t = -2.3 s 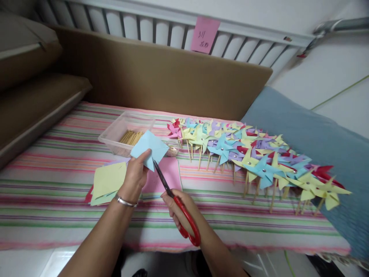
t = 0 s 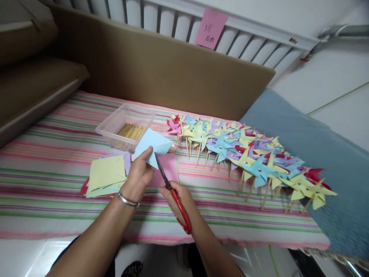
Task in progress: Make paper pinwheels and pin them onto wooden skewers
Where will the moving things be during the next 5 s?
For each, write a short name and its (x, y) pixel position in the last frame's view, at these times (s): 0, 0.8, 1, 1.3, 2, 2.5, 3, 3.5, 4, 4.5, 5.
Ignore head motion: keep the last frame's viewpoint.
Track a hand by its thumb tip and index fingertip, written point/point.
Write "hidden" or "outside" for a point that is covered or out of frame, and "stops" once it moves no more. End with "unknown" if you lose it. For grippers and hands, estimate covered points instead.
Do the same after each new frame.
light blue pinwheel paper: (153, 146) (152, 147) (152, 146) (151, 146) (153, 143) (183, 163) (166, 161) (149, 145) stops
red-handled scissors: (173, 192) (172, 192) (172, 191) (171, 192) (193, 178) (205, 168) (198, 170) (172, 195) (171, 195) stops
left hand: (153, 147)/(149, 140) (153, 147)/(149, 142) (153, 148)/(148, 142) (152, 147)/(149, 143) (154, 146)/(152, 143) (174, 157)/(176, 158) (171, 160)/(167, 153) (150, 144)/(147, 140) stops
right hand: (159, 189)/(160, 191) (159, 189)/(160, 190) (160, 188)/(160, 190) (158, 188)/(160, 192) (179, 178)/(183, 168) (190, 169)/(195, 161) (185, 171)/(189, 157) (160, 188)/(156, 190) (159, 188)/(157, 191) (156, 189)/(156, 190) (156, 189)/(156, 190)

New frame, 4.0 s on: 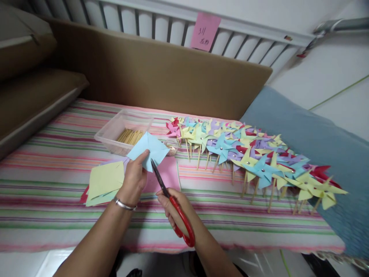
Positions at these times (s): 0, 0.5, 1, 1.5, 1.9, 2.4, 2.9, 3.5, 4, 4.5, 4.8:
light blue pinwheel paper: (148, 151) (149, 151) (149, 151) (147, 150) (141, 149) (174, 179) (185, 159) (166, 163) (164, 161) (167, 161) (170, 163)
red-handled scissors: (172, 200) (171, 199) (171, 198) (171, 199) (183, 195) (206, 199) stops
left hand: (150, 149)/(147, 146) (151, 151)/(147, 147) (151, 150)/(147, 146) (149, 150)/(146, 146) (143, 148)/(139, 143) (171, 176)/(174, 176) (168, 163)/(181, 172) (158, 158)/(161, 154) (157, 156)/(160, 153) (166, 161)/(163, 157) (169, 162)/(165, 159)
right hand: (159, 194)/(157, 197) (156, 195)/(157, 195) (156, 194)/(157, 195) (156, 196)/(157, 197) (185, 202)/(180, 186) (178, 186)/(178, 173) (200, 168)/(193, 167) (181, 180)/(172, 178) (173, 178)/(165, 175) (168, 178)/(165, 179) (172, 174)/(171, 176)

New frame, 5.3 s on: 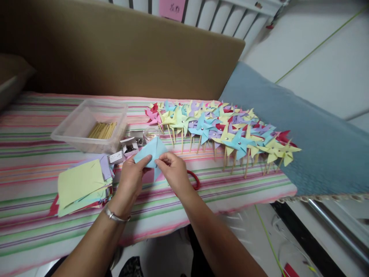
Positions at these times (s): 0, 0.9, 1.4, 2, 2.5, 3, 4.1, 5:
light blue pinwheel paper: (153, 155) (157, 163) (159, 165) (153, 157) (145, 156) (153, 160) (162, 174) (159, 161)
left hand: (154, 155)/(150, 153) (158, 162)/(150, 152) (160, 163)/(156, 156) (153, 157)/(151, 157) (146, 156)/(144, 155) (155, 162)/(153, 162) (159, 176)/(158, 176) (160, 160)/(158, 159)
right hand: (156, 160)/(157, 162) (164, 159)/(167, 147) (161, 165)/(163, 154) (161, 156)/(166, 145) (155, 171)/(149, 172) (155, 165)/(156, 166) (159, 173)/(159, 155) (159, 158)/(163, 150)

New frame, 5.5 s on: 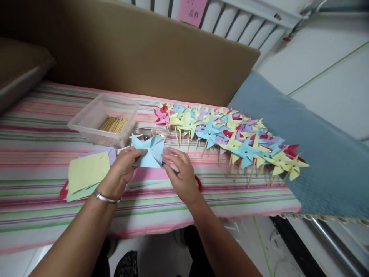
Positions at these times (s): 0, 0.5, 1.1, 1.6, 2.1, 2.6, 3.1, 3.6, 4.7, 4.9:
light blue pinwheel paper: (149, 151) (159, 159) (160, 160) (161, 161) (165, 169) (169, 159) (151, 154) (153, 156) (158, 160) (159, 160)
left hand: (151, 151)/(141, 153) (162, 159)/(161, 158) (164, 161)/(162, 160) (162, 166)/(162, 163) (167, 174)/(165, 170) (170, 161)/(169, 157) (155, 153)/(150, 154) (157, 157)/(152, 156) (163, 161)/(161, 160) (165, 161)/(164, 159)
right hand: (167, 163)/(162, 156) (161, 163)/(162, 164) (164, 162)/(164, 164) (167, 164)/(168, 152) (169, 173)/(163, 157) (169, 159)/(174, 151) (168, 158)/(168, 148) (162, 165)/(159, 166) (163, 162)/(164, 165) (164, 163)/(164, 165)

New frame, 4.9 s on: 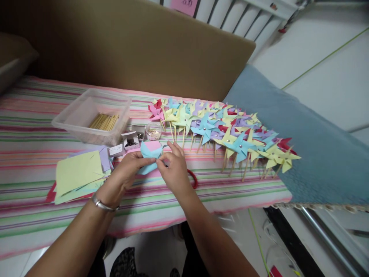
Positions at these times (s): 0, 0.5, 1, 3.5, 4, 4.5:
light blue pinwheel paper: (152, 158) (153, 157) (155, 159) hidden (1, 125) (21, 127)
small metal pin: hidden hidden hidden hidden (135, 150) (141, 162)
left hand: (158, 159)/(158, 156) (154, 157)/(148, 157) (159, 160)/(157, 159) unknown
right hand: (158, 160)/(157, 162) (163, 155)/(161, 154) (157, 160)/(164, 165) (124, 142)/(130, 138) (135, 150)/(137, 152) (147, 166)/(145, 163)

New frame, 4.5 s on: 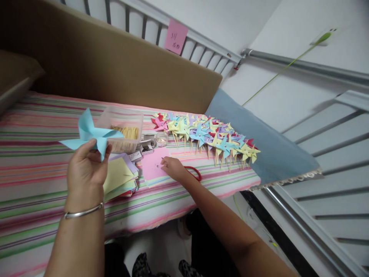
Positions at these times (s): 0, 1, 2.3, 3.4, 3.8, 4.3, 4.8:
light blue pinwheel paper: (93, 138) (137, 137) (155, 145) (172, 152) (171, 152) (172, 153) (175, 155)
small metal pin: (158, 165) (159, 163) (162, 161) (175, 155) (174, 155) (175, 155) (177, 156)
left hand: (97, 141)/(90, 141) (138, 139)/(133, 142) (158, 145)/(152, 147) (176, 152)/(173, 150) (176, 152)/(173, 150) (176, 153)/(173, 150) (179, 155)/(176, 154)
right hand: (164, 167)/(161, 165) (164, 162)/(158, 163) (166, 162)/(162, 163) (176, 155)/(174, 154) (176, 155)/(174, 155) (176, 155)/(175, 156) (178, 155)/(179, 157)

